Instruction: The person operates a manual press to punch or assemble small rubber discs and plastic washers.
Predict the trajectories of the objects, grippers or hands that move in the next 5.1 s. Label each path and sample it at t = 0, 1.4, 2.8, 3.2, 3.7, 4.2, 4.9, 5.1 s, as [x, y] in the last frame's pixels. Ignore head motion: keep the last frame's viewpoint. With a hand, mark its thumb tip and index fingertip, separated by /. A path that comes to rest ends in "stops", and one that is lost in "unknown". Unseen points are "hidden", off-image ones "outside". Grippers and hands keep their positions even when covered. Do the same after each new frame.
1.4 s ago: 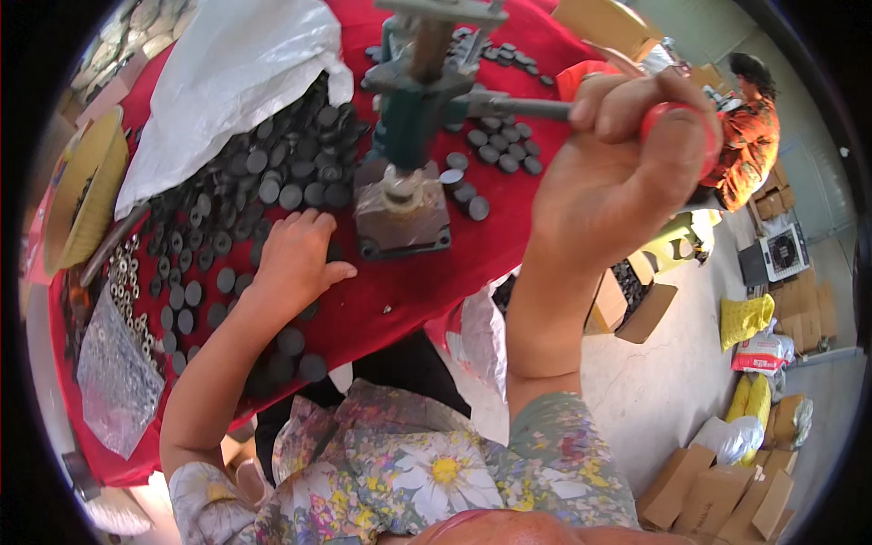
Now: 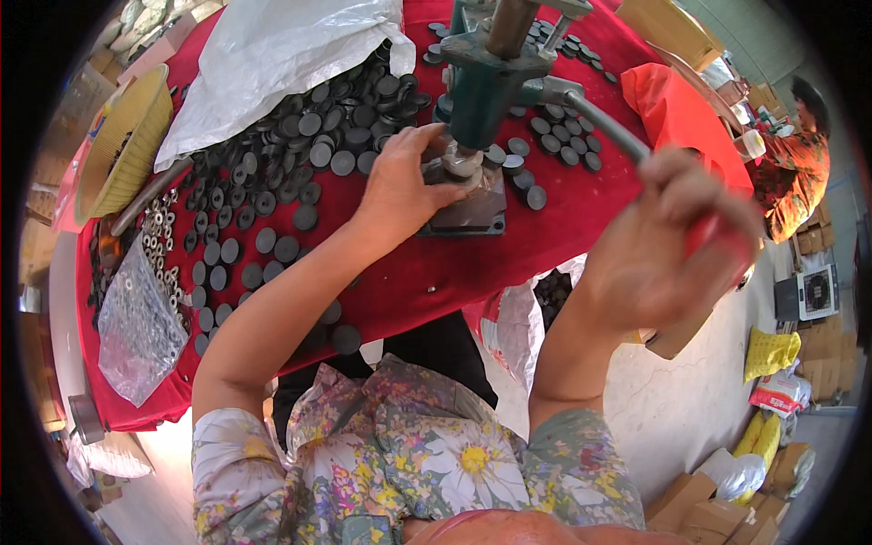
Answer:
metal press lever with red knob: [620, 136] [642, 99] [618, 135] [619, 97] [618, 102] [613, 53] [588, 198] [600, 150]
black rubber disc: [436, 169] [454, 168] [457, 172] [457, 172] [457, 172] hidden hidden hidden
black rubber disc: [346, 339] [346, 339] [346, 339] [347, 339] [407, 184] [456, 164] [457, 171] [457, 171]
left hand: [454, 190]/[445, 133] [454, 183]/[445, 150] [337, 257]/[332, 221] [346, 352]/[356, 313] [415, 207]/[404, 176] [460, 185]/[442, 154] [381, 236]/[369, 196] [348, 284]/[342, 245]
right hand: [728, 246]/[722, 202] [755, 112]/[726, 63] [692, 207]/[698, 177] [744, 107]/[713, 96] [733, 111]/[720, 103] outside [567, 298]/[598, 292] [642, 248]/[671, 235]

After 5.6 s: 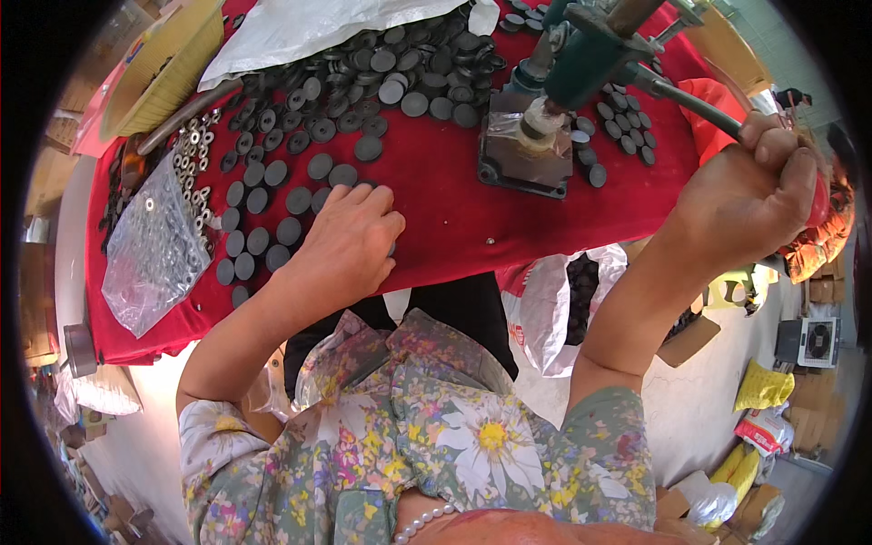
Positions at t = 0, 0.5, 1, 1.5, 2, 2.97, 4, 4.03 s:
metal press lever with red knob: [702, 109] [701, 108] [722, 81] [734, 87] [730, 102] [696, 108] [683, 40] [683, 40]
black rubber disc: [388, 248] [443, 205] [507, 126] [527, 123] [530, 123] [540, 130] stops
left hand: [384, 265]/[394, 231] [438, 226]/[444, 190] [502, 144]/[503, 103] [533, 146]/[530, 101] [537, 147]/[528, 112] [392, 177]/[392, 141] [513, 336]/[580, 279] [536, 359]/[614, 315]
right hand: [797, 157]/[765, 159] [798, 161]/[776, 144] unknown

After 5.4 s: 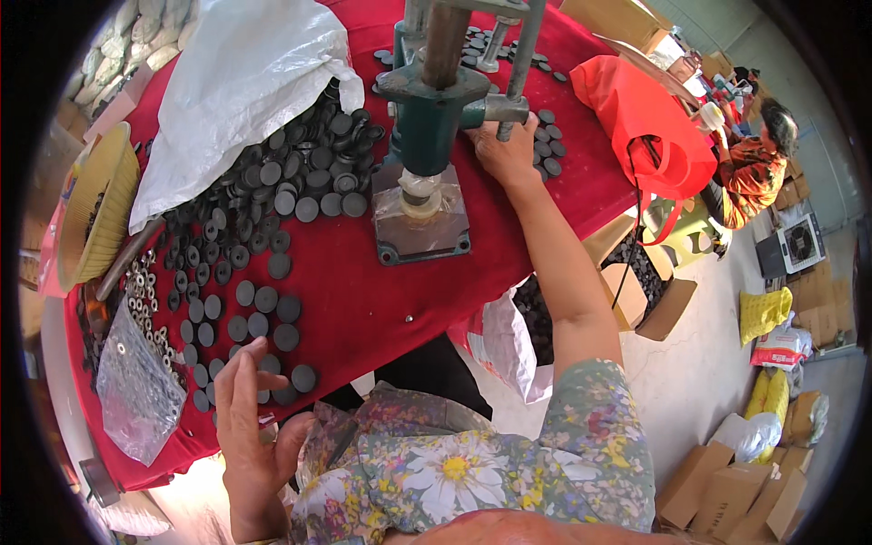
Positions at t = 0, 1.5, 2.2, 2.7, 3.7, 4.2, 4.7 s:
black rubber disc: [302, 377] [302, 377] [302, 377] [302, 377] [309, 364] [376, 270] [406, 210]
bunch of black rubber discs: [544, 143] [560, 136] [528, 87] [540, 98] stops
left hand: [321, 422]/[245, 346] [343, 412]/[327, 352] [337, 447]/[313, 391] [286, 388]/[265, 358] [326, 373]/[301, 353] [389, 287]/[369, 259] [418, 225]/[397, 197]
right hand: [468, 127]/[466, 108] [477, 116]/[486, 86] [510, 110]/[527, 94] [495, 195]/[503, 170] [505, 181]/[510, 176] [506, 181]/[507, 177] [526, 287]/[526, 278]

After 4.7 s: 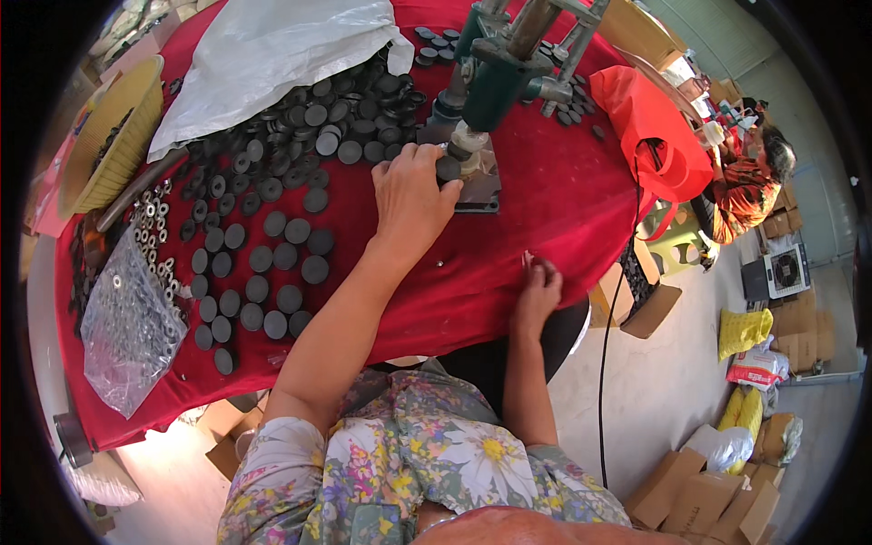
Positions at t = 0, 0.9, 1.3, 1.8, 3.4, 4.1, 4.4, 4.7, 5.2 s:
metal press lever with red knob: [579, 48] [579, 48] [579, 48] [579, 48] [605, 117] [628, 86] [619, 69] [621, 71] [653, 93]
black rubber disc: [447, 168] [437, 149] [434, 151] [425, 151] [399, 152] [385, 155] [436, 156] [456, 160] [453, 154]
left hand: [454, 184]/[438, 156] [438, 163]/[425, 134] [436, 165]/[424, 137] [434, 166]/[415, 139] [419, 169]/[404, 133] [386, 181]/[365, 159] [431, 175]/[415, 150] [448, 174]/[430, 154] [460, 171]/[440, 145]
right hand: [536, 263]/[537, 254] [488, 176]/[494, 154] [448, 167]/[460, 142] [587, 117]/[582, 102] [682, 174]/[653, 161] [734, 62]/[677, 33] outside outside [747, 56]/[694, 38]

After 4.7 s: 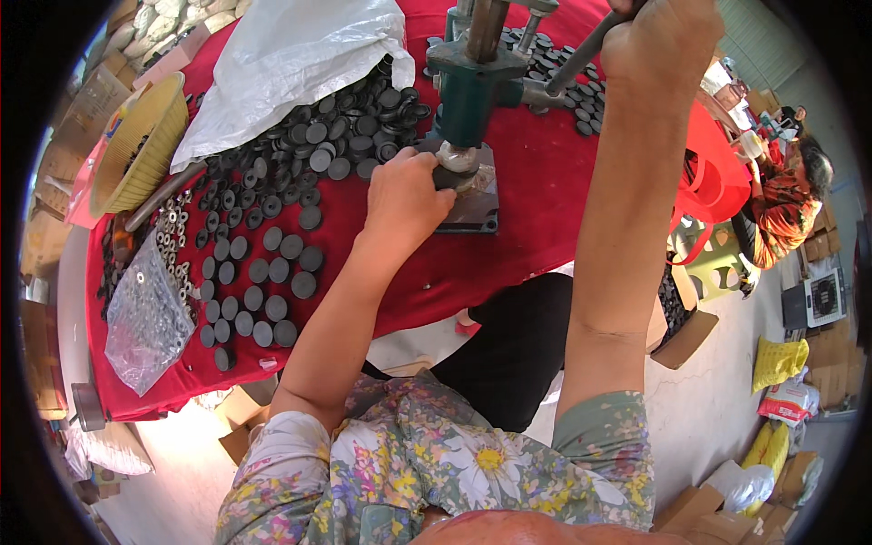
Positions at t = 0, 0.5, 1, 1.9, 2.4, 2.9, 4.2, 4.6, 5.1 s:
metal press lever with red knob: [586, 54] [598, 67] [559, 164] [585, 95] [564, 98] [570, 99] [573, 102] [575, 101] [583, 100]
black rubber disc: hidden hidden hidden [367, 178] [363, 178] [393, 192] [454, 172] stops
black rubber disc: hidden hidden hidden hidden hidden hidden hidden [297, 226] [393, 186]
left hand: [450, 190]/[432, 169] [463, 187]/[444, 159] [371, 191]/[359, 167] [363, 190]/[348, 167] [369, 191]/[357, 169] [397, 207]/[392, 177] [297, 199]/[294, 187] [325, 233]/[301, 216] [401, 205]/[382, 183]

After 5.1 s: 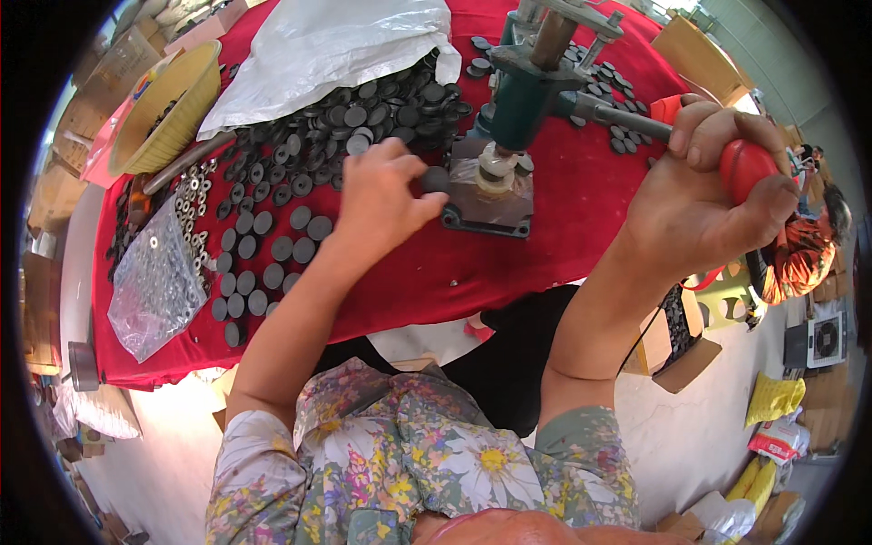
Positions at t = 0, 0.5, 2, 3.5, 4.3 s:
metal press lever with red knob: [640, 124] [643, 124] [624, 135] [649, 140] [660, 91]
black rubber disc: [435, 180] [474, 170] [485, 175] hidden hidden
black rubber disc: hidden [346, 256] [331, 261] [483, 162] [477, 167]
left hand: [433, 200]/[416, 176] [488, 187]/[473, 162] [337, 278]/[321, 251] [488, 186]/[473, 157] [498, 189]/[472, 157]
right hand: [794, 202]/[735, 108] [799, 223]/[727, 107] [773, 297]/[726, 165] [758, 321]/[729, 161] unknown

